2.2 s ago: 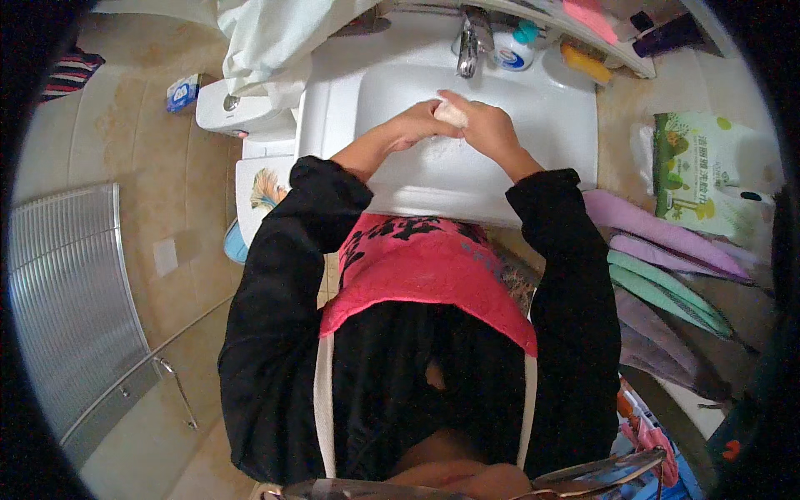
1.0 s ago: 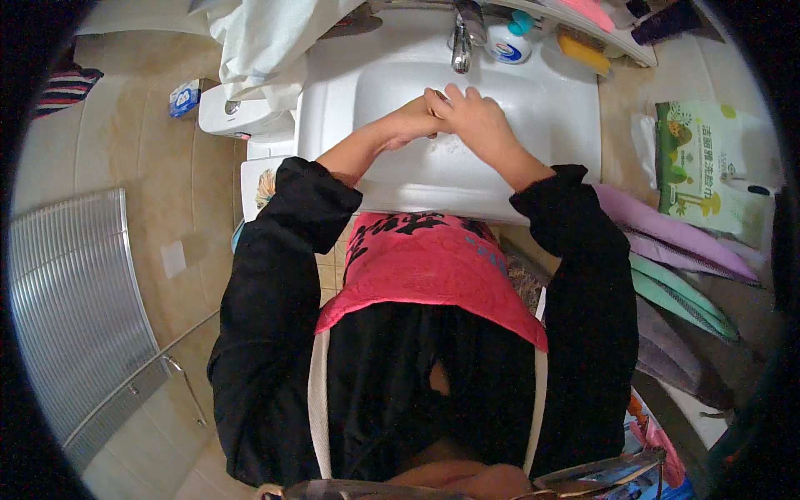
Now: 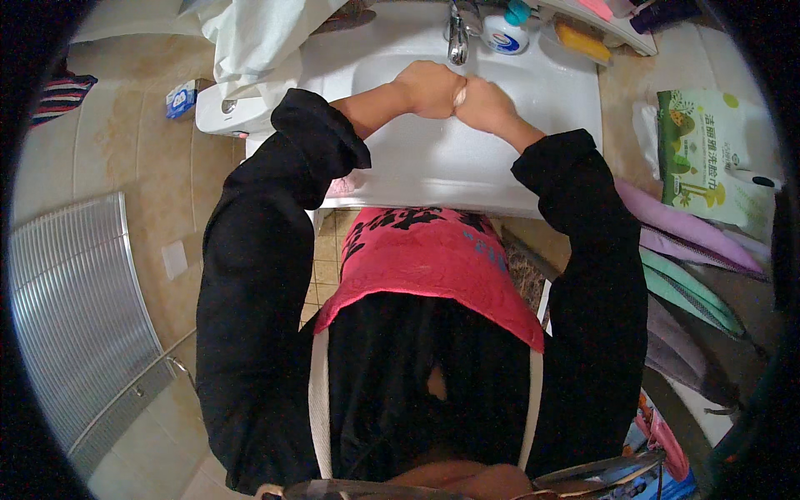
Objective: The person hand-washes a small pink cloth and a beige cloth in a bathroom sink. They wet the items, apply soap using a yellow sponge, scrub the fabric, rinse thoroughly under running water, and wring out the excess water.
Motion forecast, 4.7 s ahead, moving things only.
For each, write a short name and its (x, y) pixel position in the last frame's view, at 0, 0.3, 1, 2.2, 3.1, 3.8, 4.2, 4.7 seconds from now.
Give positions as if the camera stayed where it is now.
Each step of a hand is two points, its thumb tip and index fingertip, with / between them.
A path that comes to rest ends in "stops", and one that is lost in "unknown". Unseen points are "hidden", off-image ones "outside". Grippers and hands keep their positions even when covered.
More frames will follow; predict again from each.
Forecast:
beige cloth: (460, 96) (438, 90) (462, 125) (512, 86) (505, 99) (469, 58) (488, 46) (482, 84)
small pink cloth: (342, 185) (341, 182) (337, 174) (450, 105) (440, 84) (428, 77) (432, 72) (436, 91)
left hand: (448, 105)/(451, 95) (444, 109)/(442, 108) (338, 175)/(337, 140) (436, 90)/(455, 70) (393, 97)/(394, 82) (436, 54)/(452, 61) (445, 90)/(443, 40) (442, 79)/(455, 50)
right hand: (455, 101)/(462, 94) (447, 90)/(446, 79) (447, 142)/(451, 133) (513, 103)/(507, 76) (519, 105)/(513, 88) (454, 79)/(464, 61) (466, 59)/(466, 42) (453, 102)/(457, 67)

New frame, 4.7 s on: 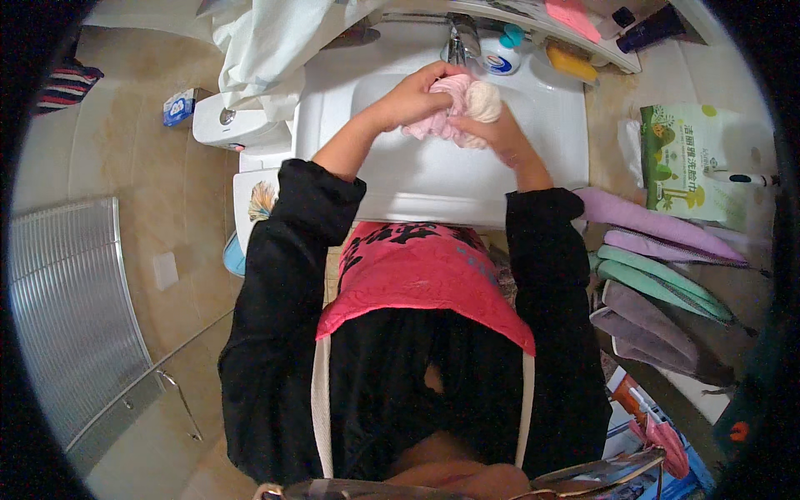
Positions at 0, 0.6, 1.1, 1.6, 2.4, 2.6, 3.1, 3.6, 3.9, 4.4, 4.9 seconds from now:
beige cloth: (482, 105) (466, 130) (448, 127) (479, 134) (449, 126) (444, 129) (454, 132) (454, 159) (462, 142) (427, 119) (457, 128)
small pink cloth: (444, 110) (449, 137) (454, 129) (459, 121) (447, 146) (435, 144) (429, 130) (447, 182) (444, 158) (440, 146) (436, 135)
left hand: (446, 99)/(457, 72) (439, 129)/(457, 106) (449, 134)/(442, 134) (437, 143)/(454, 106) (432, 152)/(436, 144) (421, 157)/(430, 148) (433, 157)/(435, 128) (427, 161)/(443, 153) (433, 151)/(439, 141) (431, 150)/(435, 140) (429, 159)/(428, 127)
right hand: (455, 121)/(459, 88) (447, 131)/(438, 121) (453, 126)/(443, 106) (456, 131)/(451, 131) (448, 148)/(446, 110) (444, 155)/(439, 113) (443, 148)/(443, 123) (439, 168)/(430, 165) (434, 167)/(438, 157) (438, 132)/(430, 106) (441, 148)/(445, 129)

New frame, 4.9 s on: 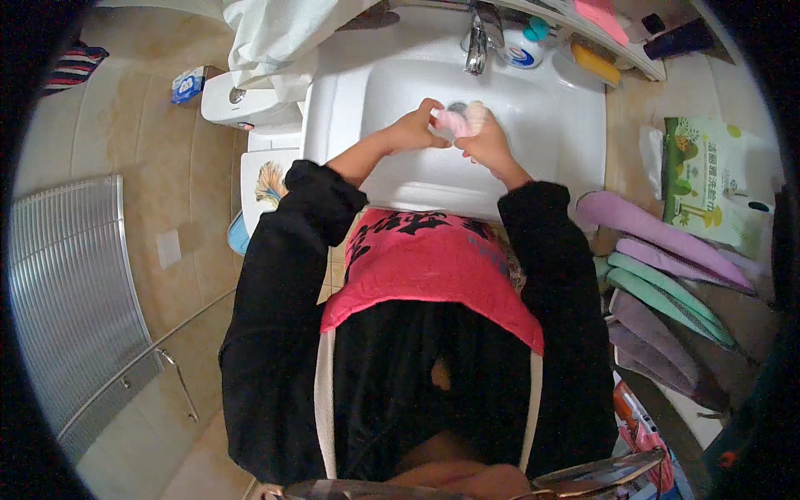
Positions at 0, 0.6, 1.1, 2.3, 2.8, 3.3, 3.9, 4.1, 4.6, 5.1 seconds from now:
beige cloth: (475, 117) (464, 156) (473, 138) (454, 136) (462, 138) (444, 129) (460, 129) (456, 134) (449, 125) (451, 114)
small pink cloth: (452, 122) (447, 161) (467, 148) (475, 131) (487, 143) (463, 135) (477, 119) (468, 121) (465, 127) (483, 145)
left hand: (444, 146)/(445, 114) (445, 161)/(474, 143) (455, 151)/(471, 137) (439, 143)/(474, 109) (449, 131)/(492, 103) (439, 126)/(465, 97) (451, 127)/(459, 116) (445, 137)/(448, 129) (455, 148)/(454, 146) (448, 152)/(478, 128)
right hand: (457, 137)/(462, 117) (444, 182)/(444, 171) (469, 160)/(478, 126) (458, 155)/(457, 132) (478, 129)/(460, 121) (453, 164)/(449, 135) (460, 141)/(467, 123) (471, 147)/(473, 129) (470, 126)/(463, 113) (460, 146)/(465, 152)

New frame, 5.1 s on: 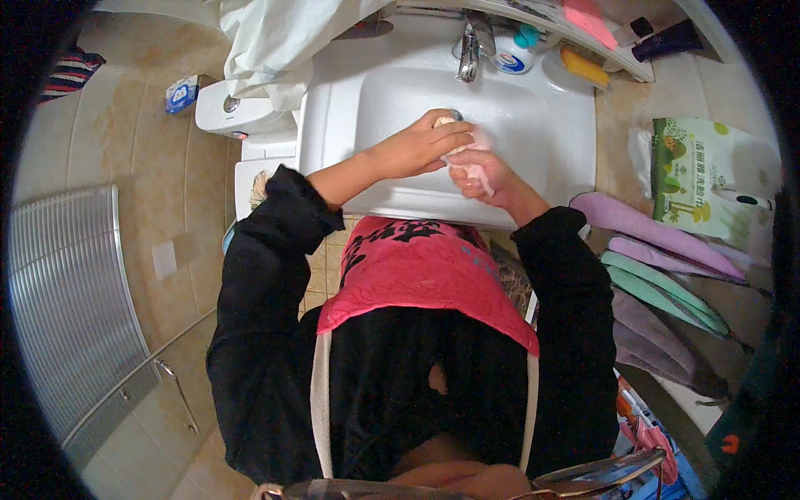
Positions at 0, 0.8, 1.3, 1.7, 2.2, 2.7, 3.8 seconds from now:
beige cloth: (444, 122) (449, 159) (456, 133) (459, 136) (461, 139) (464, 142) (462, 123)
small pink cloth: (475, 152) (467, 131) (488, 127) (468, 151) (447, 150) (480, 122) hidden
left hand: (441, 160)/(470, 136) (466, 164)/(460, 153) (447, 149)/(446, 117) (444, 161)/(454, 152) (451, 183)/(449, 175) (451, 148)/(467, 119) (488, 161)/(472, 153)
right hand: (453, 154)/(458, 160) (472, 132)/(466, 118) (469, 148)/(465, 135) (449, 176)/(453, 174) (460, 152)/(458, 143) (470, 159)/(473, 147) (482, 125)/(482, 115)

